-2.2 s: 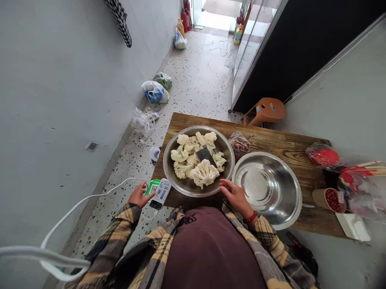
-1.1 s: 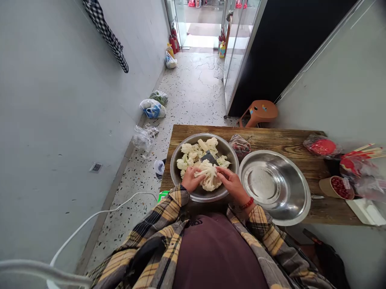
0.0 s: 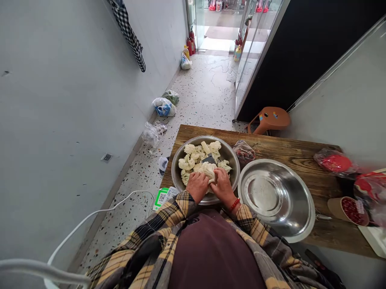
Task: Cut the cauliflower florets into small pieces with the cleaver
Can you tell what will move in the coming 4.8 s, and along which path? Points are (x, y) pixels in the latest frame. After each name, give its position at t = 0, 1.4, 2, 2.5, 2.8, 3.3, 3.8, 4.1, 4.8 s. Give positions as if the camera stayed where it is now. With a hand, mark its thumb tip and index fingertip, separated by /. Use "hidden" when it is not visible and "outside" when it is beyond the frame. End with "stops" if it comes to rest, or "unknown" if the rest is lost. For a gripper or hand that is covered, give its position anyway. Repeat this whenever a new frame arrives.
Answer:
cleaver with wooden handle: (209, 161) (212, 169) (229, 169) (216, 176) (214, 178) (226, 162) (234, 167) (230, 172) (226, 180)
large cauliflower chunk: (207, 172) (202, 191) stops
small cauliflower floret: hidden (193, 175) (205, 172) (205, 178) (205, 175) (204, 171) (206, 168) (206, 170) (208, 171)
left hand: (210, 183)/(208, 184) (191, 170)/(192, 170) (209, 171)/(208, 174) (214, 180)/(213, 181) unknown
right hand: (213, 181)/(211, 174) (214, 160)/(210, 163) (230, 179)/(225, 172) (217, 184)/(210, 172) (216, 185)/(210, 175) (223, 166)/(220, 168) (228, 172)/(224, 177) (226, 178)/(224, 188) (224, 188)/(223, 199)

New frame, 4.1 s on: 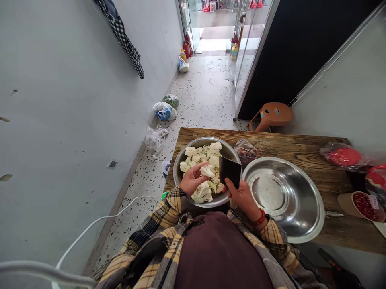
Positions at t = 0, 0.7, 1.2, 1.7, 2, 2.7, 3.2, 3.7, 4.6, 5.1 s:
cleaver with wooden handle: (230, 173) (226, 182) (219, 181) (217, 178) (216, 177) (235, 174) (282, 190) (252, 180) (224, 171) (227, 169)
large cauliflower chunk: (203, 193) (203, 193) (203, 193) (203, 193) (203, 193) (203, 193) (203, 193) (202, 193) (202, 182) (210, 180)
small cauliflower floret: (207, 172) (210, 172) (207, 173) (208, 174) (208, 174) (215, 179) (244, 182) (266, 188) stops
left hand: (210, 178)/(209, 162) (210, 179)/(209, 168) (208, 178)/(207, 167) (210, 177)/(209, 168) (212, 177)/(210, 168) (221, 181)/(221, 172) (251, 185)/(245, 176) (194, 195)/(194, 183) (197, 179)/(194, 177) (207, 186)/(202, 183)
right hand: (226, 180)/(225, 190) (224, 190)/(224, 202) (219, 188)/(216, 192) (218, 184)/(216, 181) (218, 184)/(213, 178) (232, 180)/(231, 183) (281, 198)/(277, 201) (247, 186)/(247, 195) (215, 180)/(217, 177) (216, 178)/(219, 173)

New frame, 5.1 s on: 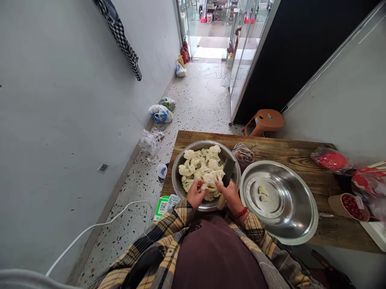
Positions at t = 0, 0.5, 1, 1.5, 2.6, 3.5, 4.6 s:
cleaver with wooden handle: (228, 172) (227, 173) (224, 171) (227, 170) hidden (215, 173) (217, 190)
large cauliflower chunk: (212, 183) (218, 183) (220, 180) (221, 179) (215, 182) hidden hidden
left hand: (208, 189)/(203, 186) (217, 192)/(218, 189) (219, 188)/(217, 189) (219, 188)/(218, 189) (209, 184)/(207, 187) (210, 183)/(213, 181) (220, 192)/(222, 196)
right hand: (218, 181)/(219, 175) (219, 184)/(222, 177) (220, 183)/(222, 176) (221, 181)/(223, 175) (218, 184)/(220, 167) (218, 181)/(219, 172) (225, 195)/(218, 184)

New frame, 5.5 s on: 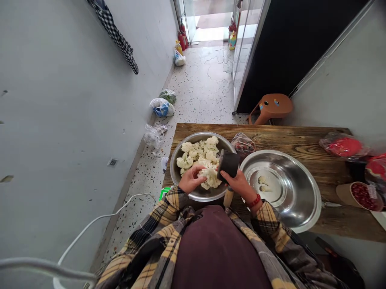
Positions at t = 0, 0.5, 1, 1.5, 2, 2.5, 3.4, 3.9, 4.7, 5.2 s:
cleaver with wooden handle: (229, 165) (222, 174) (224, 178) (224, 178) (224, 179) (223, 179) (218, 177) (215, 179) (214, 185) (242, 177)
small cauliflower floret: (204, 173) (206, 175) (207, 172) (208, 172) (208, 173) (207, 172) (207, 175) (206, 180) (208, 178) (220, 176)
left hand: (207, 178)/(207, 169) (209, 182)/(211, 170) (207, 178)/(206, 166) (209, 178)/(208, 166) (208, 178)/(208, 167) (207, 178)/(207, 166) (208, 180)/(209, 169) (209, 184)/(210, 173) (214, 184)/(212, 175) (224, 179)/(224, 170)
right hand: (221, 172)/(220, 175) (216, 179)/(217, 183) (219, 184)/(220, 187) (220, 185)/(218, 188) (221, 187)/(217, 186) (220, 187)/(216, 186) (215, 184)/(214, 183) (213, 184)/(214, 181) (210, 183)/(213, 183) (236, 178)/(237, 178)

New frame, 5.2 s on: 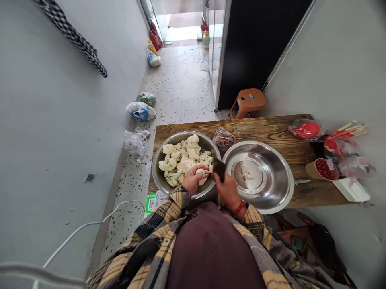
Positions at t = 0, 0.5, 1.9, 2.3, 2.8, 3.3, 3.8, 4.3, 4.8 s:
cleaver with wooden handle: (219, 171) (257, 171) (201, 164) (197, 160) stops
large cauliflower chunk: (190, 166) (190, 166) (172, 170) (179, 168) (180, 170) (193, 164) (185, 175) (189, 176) (189, 179)
small cauliflower floret: (201, 174) (232, 175) (241, 179) stops
left hand: (204, 176)/(203, 168) (217, 172)/(216, 163) (172, 171)/(172, 173) (182, 172)/(179, 171) (187, 174)/(183, 170) (190, 176)/(188, 173) (181, 182)/(176, 177) (189, 178)/(190, 171) (188, 177)/(187, 175)
right hand: (215, 173)/(217, 173) (252, 174)/(253, 175) (203, 169)/(203, 164) (189, 175)/(195, 165) (185, 176)/(196, 159) (196, 167)/(194, 167) (196, 171)/(198, 170) (193, 177)/(193, 171) (194, 171)/(193, 169)

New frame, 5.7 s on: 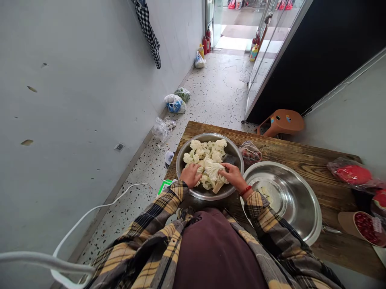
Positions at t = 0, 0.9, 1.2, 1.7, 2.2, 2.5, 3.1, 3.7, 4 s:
large cauliflower chunk: (213, 173) (206, 178) (205, 177) (211, 166) (205, 162) (205, 163) (212, 163) (223, 163) (220, 161)
right hand: (218, 171)/(217, 166) (221, 168)/(214, 163) (213, 175)/(207, 169) (217, 167)/(219, 172) (221, 164)/(219, 168) (214, 168)/(213, 164) (215, 168)/(217, 170) (226, 163)/(222, 167) (223, 164)/(220, 168)

